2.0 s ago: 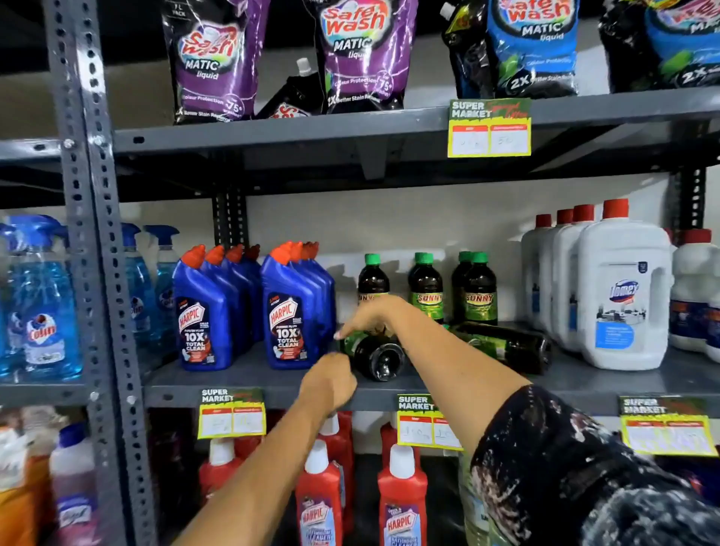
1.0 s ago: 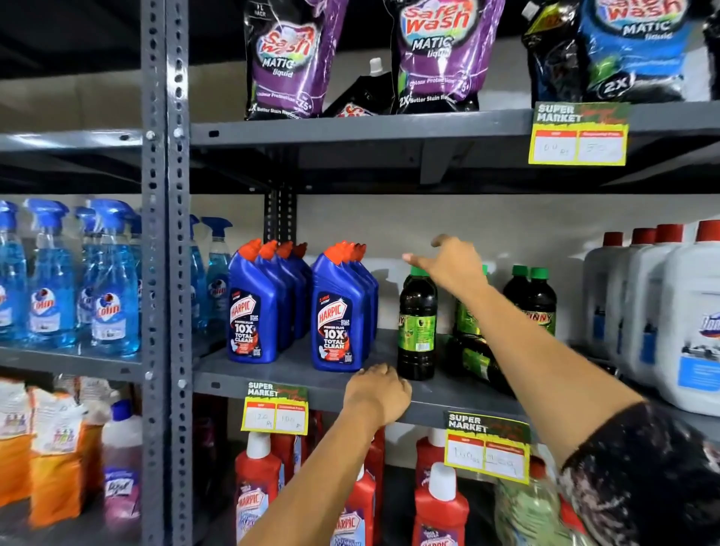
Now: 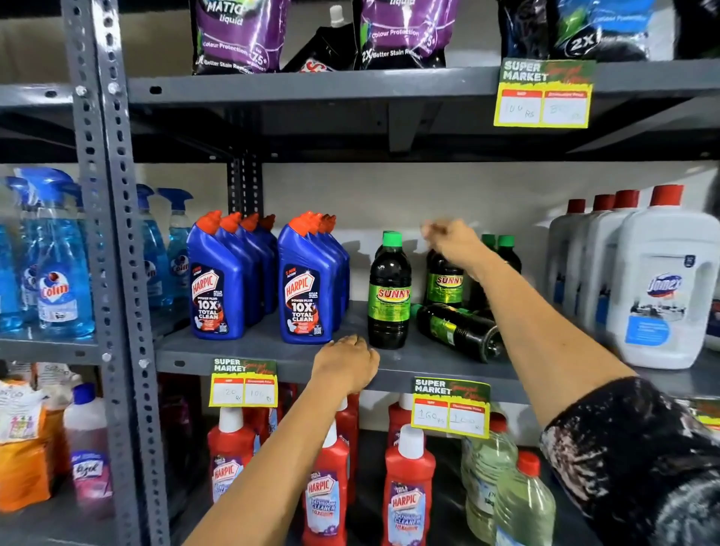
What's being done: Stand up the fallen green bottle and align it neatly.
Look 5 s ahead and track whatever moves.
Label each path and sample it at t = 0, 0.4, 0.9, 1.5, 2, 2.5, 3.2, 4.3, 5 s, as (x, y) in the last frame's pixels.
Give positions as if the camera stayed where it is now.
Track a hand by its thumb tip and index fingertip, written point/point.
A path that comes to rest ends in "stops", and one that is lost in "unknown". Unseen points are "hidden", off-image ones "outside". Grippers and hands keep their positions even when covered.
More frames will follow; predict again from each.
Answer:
dark Sunny bottle with green cap: (459, 331) (452, 329) (453, 298) stops
dark Sunny bottle with green cap: (544, 339) (544, 339) (544, 339) (544, 339) (544, 339) (515, 301) (520, 301) stops
left hand: (368, 348)/(360, 339) (364, 351)/(361, 342) (365, 355)/(358, 372) (367, 354)/(360, 363) (365, 359)/(360, 369) (367, 354)/(362, 351) (367, 358)/(361, 362) (366, 357)/(361, 356) (367, 354)/(362, 351)
right hand: (416, 239)/(419, 234) (424, 320)/(441, 283) (443, 291)/(468, 255) (430, 244)/(446, 240) (457, 262)/(461, 240) (480, 306)/(512, 273) (503, 232)/(526, 225) (518, 239)/(513, 230) (521, 237)/(513, 237)

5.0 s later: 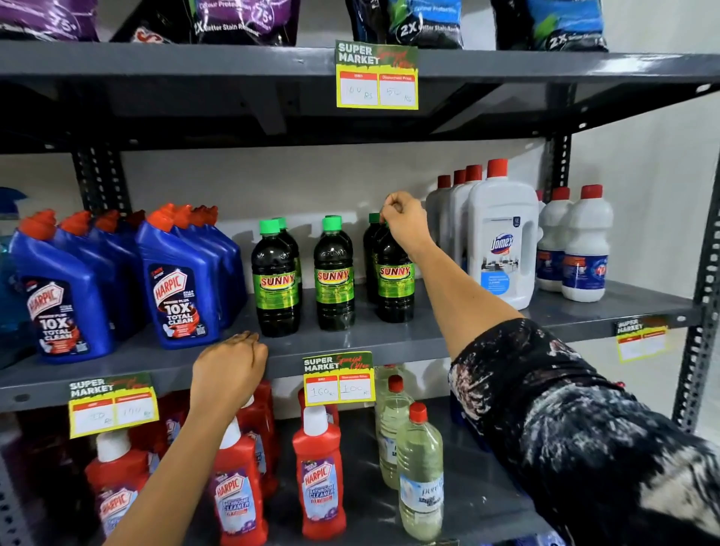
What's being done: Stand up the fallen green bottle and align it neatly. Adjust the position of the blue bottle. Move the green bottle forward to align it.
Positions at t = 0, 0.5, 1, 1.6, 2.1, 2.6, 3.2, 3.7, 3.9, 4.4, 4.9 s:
left hand: (255, 345)/(253, 343) (252, 340)/(253, 327) (118, 335)/(32, 315) (114, 345)/(1, 316) (98, 317)/(24, 294) (297, 333)/(265, 306) (303, 335)/(282, 309) (298, 332)/(275, 307) (297, 333)/(271, 307) (327, 311)/(313, 302) (368, 324)/(333, 301)
right hand: (391, 213)/(383, 213) (379, 206)/(369, 201) (201, 344)/(225, 303) (185, 351)/(203, 313) (242, 343)/(254, 324) (312, 326)/(357, 287) (329, 329)/(364, 300) (325, 325)/(359, 300) (325, 325)/(359, 301) (382, 312)/(416, 293) (380, 317)/(406, 285)

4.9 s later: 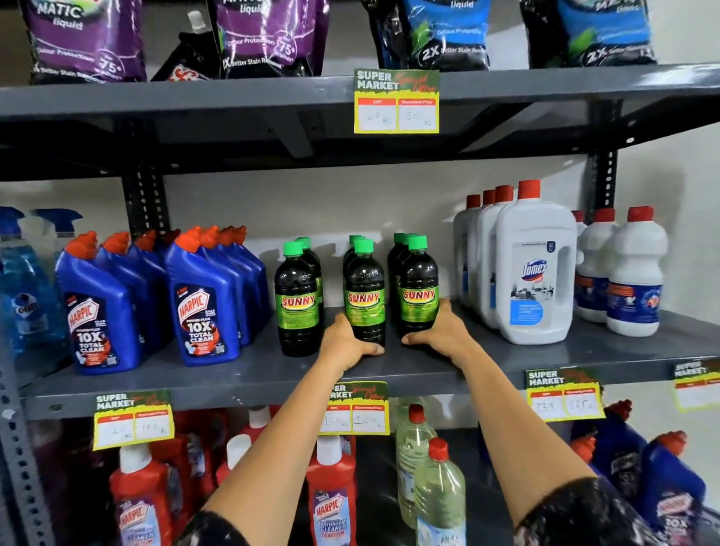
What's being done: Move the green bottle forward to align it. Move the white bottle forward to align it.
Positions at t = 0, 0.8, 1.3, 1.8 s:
large white Domex bottle: (536, 267) (536, 267) (536, 267) (520, 267)
left hand: (386, 350)/(352, 324) (386, 349)/(352, 324) (436, 338)/(427, 315) (540, 332)/(520, 311)
right hand: (399, 343)/(429, 310) (400, 344)/(433, 311) (476, 339)/(489, 331) (613, 320)/(665, 303)

